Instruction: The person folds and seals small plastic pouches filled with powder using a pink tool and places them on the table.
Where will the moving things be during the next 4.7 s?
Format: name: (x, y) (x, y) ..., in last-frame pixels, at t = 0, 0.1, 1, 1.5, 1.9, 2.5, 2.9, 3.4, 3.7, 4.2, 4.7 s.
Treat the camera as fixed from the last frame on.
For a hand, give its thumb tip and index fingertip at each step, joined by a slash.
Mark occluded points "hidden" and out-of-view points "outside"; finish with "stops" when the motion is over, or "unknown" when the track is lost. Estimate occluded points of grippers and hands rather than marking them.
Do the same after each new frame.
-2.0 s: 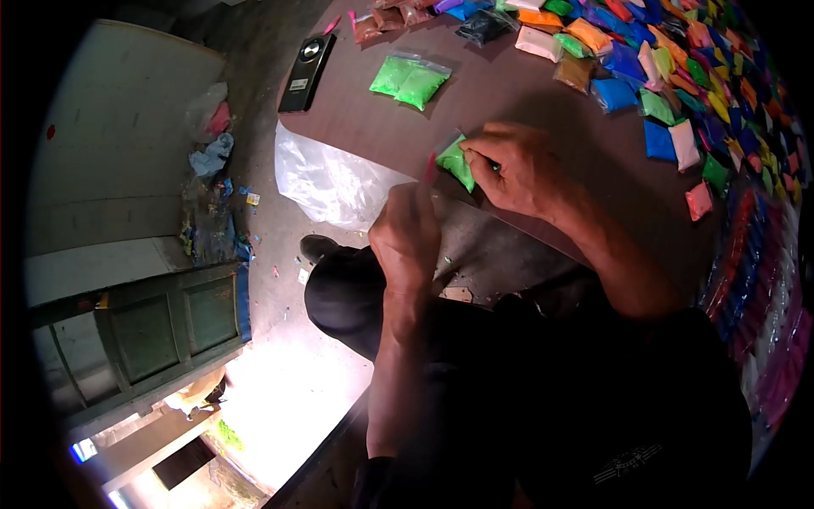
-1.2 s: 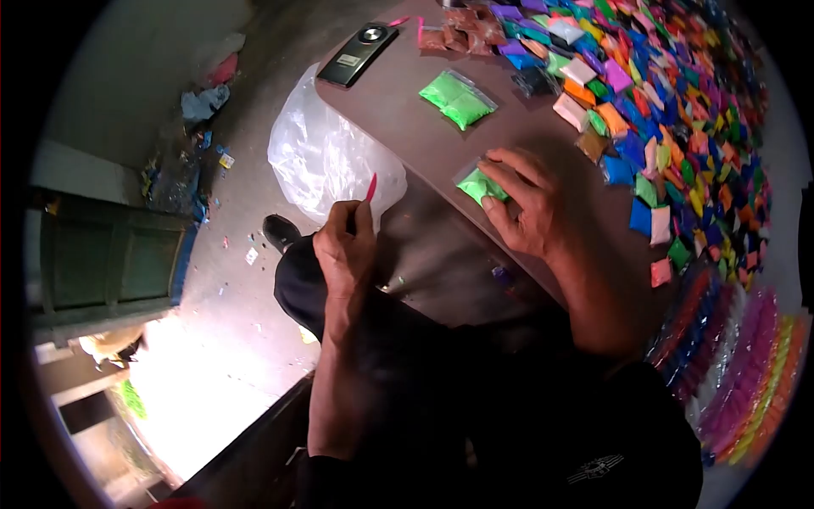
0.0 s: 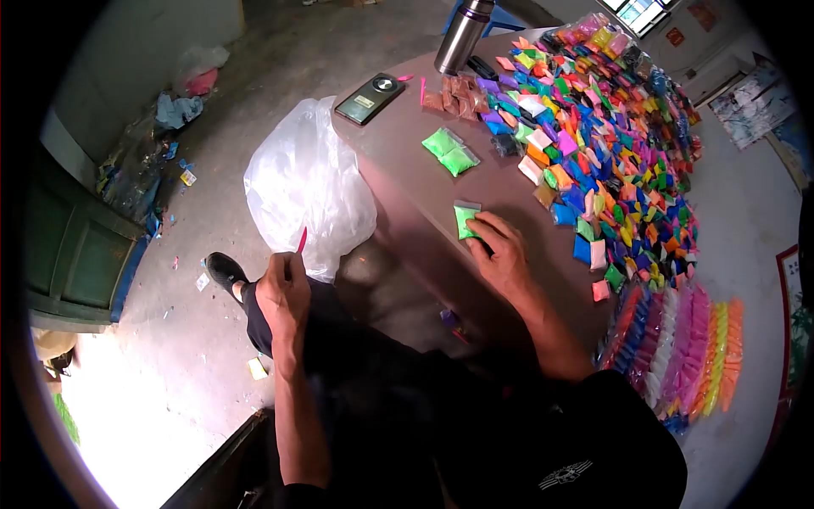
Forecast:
pink plastic knife tool: (301, 242) (306, 237) (316, 218) (317, 224) (319, 228) (331, 226) (433, 222) (469, 226) (469, 238) (487, 259) (487, 254)
small green pouch: (467, 220) (466, 213) (436, 141) (436, 142) (445, 140) stops
small green pouch: (551, 178) (551, 178) (551, 178) (551, 178) (553, 178) (558, 179) (508, 207) (498, 216) (495, 231) (505, 263) (503, 268)
left hand: (293, 258)/(292, 263) (296, 253)/(295, 258) (307, 233)/(306, 238) (309, 236)/(306, 238) (311, 238)/(308, 243) (323, 237)/(319, 240) (422, 235)/(418, 232) (460, 234)/(454, 232) (457, 250)/(454, 247) (478, 269)/(474, 263) (479, 268)/(476, 263)
right hand: (474, 240)/(472, 222) (474, 228)/(474, 213) (438, 144)/(442, 133) (440, 144)/(446, 134) (526, 162)/(532, 151) (571, 181)/(570, 177) (532, 205)/(520, 204) (524, 212)/(515, 203) (508, 230)/(502, 216) (511, 255)/(520, 247) (510, 262)/(516, 252)

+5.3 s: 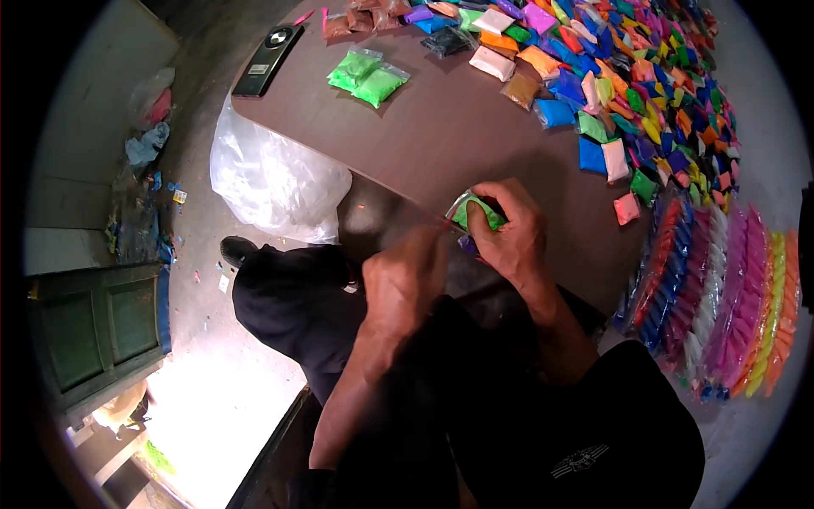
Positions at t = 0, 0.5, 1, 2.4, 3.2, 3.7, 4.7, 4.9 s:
pink plastic knife tool: (445, 227) (444, 222) (441, 208) (418, 207) (390, 160) (384, 170) stops
small green pouch: (473, 213) (473, 213) (463, 212) (461, 213) (478, 202) (383, 278) (304, 322) (296, 311)
left hand: (437, 240)/(434, 236) (439, 236)/(432, 233) (431, 226)/(428, 224) (408, 225)/(400, 226) (386, 182)/(375, 173) (368, 267)/(370, 247) (308, 307)/(316, 305) (304, 301)/(317, 303)
right hand: (476, 205)/(481, 192) (478, 204)/(481, 194) (472, 202)/(477, 196) (475, 202)/(480, 200) (493, 188)/(497, 184) (398, 242)/(387, 248) (312, 289)/(320, 298) (309, 279)/(319, 286)

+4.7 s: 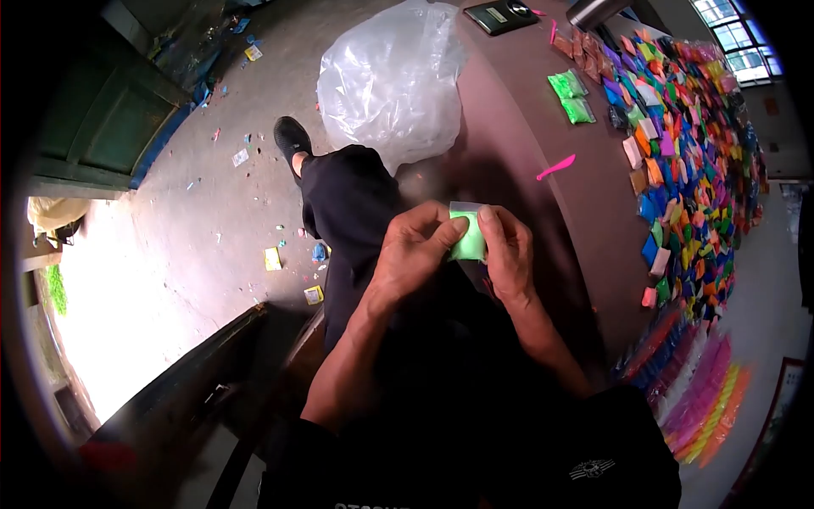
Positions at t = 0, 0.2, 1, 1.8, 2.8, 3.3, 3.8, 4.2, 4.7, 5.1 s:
small green pouch: (468, 233) (465, 218) (467, 198) (469, 206) (488, 190) (489, 190) (481, 199) (487, 206) (479, 203) (479, 198)
left hand: (462, 222)/(460, 227) (471, 215)/(460, 225) (469, 219)/(460, 224) (471, 216)/(457, 225) (483, 184)/(476, 193) (483, 183)/(476, 194) (466, 185)/(463, 199) (466, 189)/(466, 197) (474, 185)/(468, 194) (478, 183)/(472, 194)
right hand: (482, 210)/(469, 222) (481, 200)/(472, 212) (492, 183)/(469, 193) (487, 182)/(472, 208) (494, 176)/(487, 184) (491, 181)/(499, 189) (488, 190)/(489, 192) (498, 203)/(504, 205) (487, 211)/(495, 210) (479, 207)/(491, 207)

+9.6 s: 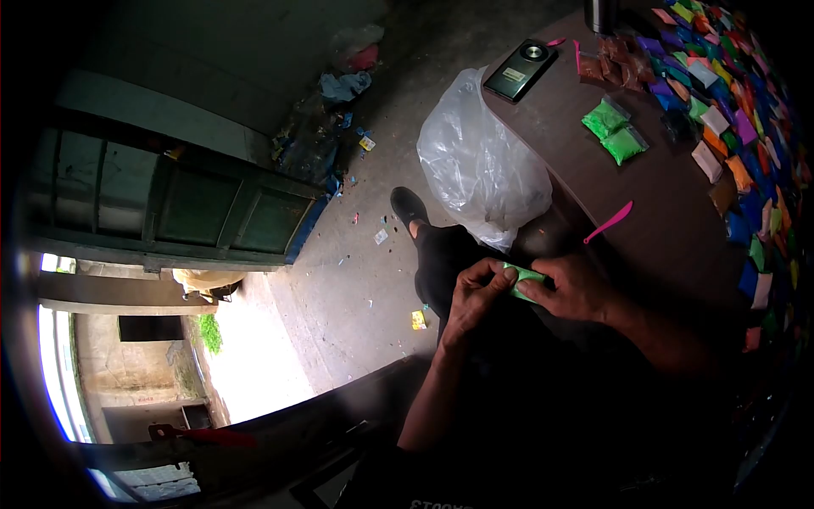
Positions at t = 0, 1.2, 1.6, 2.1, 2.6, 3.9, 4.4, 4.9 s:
small green pouch: (525, 279) (521, 277) (518, 267) (516, 261) (516, 263) (515, 262) (517, 285) (508, 302)
left hand: (512, 272)/(513, 276) (515, 272)/(513, 285) (515, 271)/(518, 278) (520, 276)/(521, 273) (523, 283)/(523, 279) (521, 281)/(522, 283) (514, 288)/(519, 284) (499, 296)/(502, 302)
right hand: (520, 287)/(540, 285) (524, 273)/(541, 279) (527, 268)/(538, 271) (528, 266)/(537, 268) (528, 267)/(536, 267) (524, 268)/(528, 271) (521, 283)/(524, 286) (514, 297)/(515, 295)

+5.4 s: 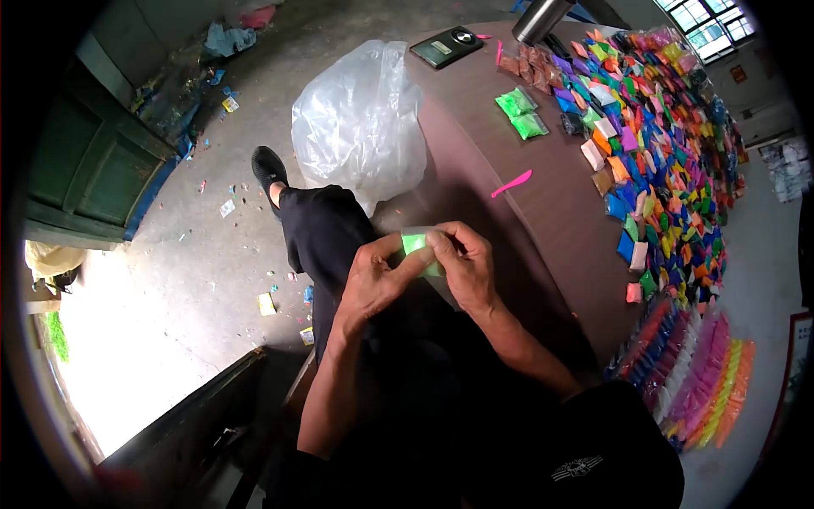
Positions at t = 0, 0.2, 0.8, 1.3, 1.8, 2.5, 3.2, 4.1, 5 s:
small green pouch: (421, 249) (415, 252) (417, 253) (420, 242) (426, 235) (425, 234) (430, 234) (421, 248) (409, 237)
left hand: (426, 251)/(424, 249) (422, 252)/(422, 249) (424, 258)/(420, 254) (423, 254)/(420, 255) (430, 253)/(422, 254) (428, 247)/(420, 253) (428, 242)/(416, 253) (415, 236)/(407, 252) (397, 223)/(402, 243)
right hand: (431, 235)/(425, 239) (431, 234)/(424, 237) (431, 235)/(423, 245) (440, 226)/(424, 237) (447, 222)/(435, 235) (445, 217)/(428, 239) (444, 224)/(430, 237) (438, 226)/(427, 237) (450, 233)/(440, 229)

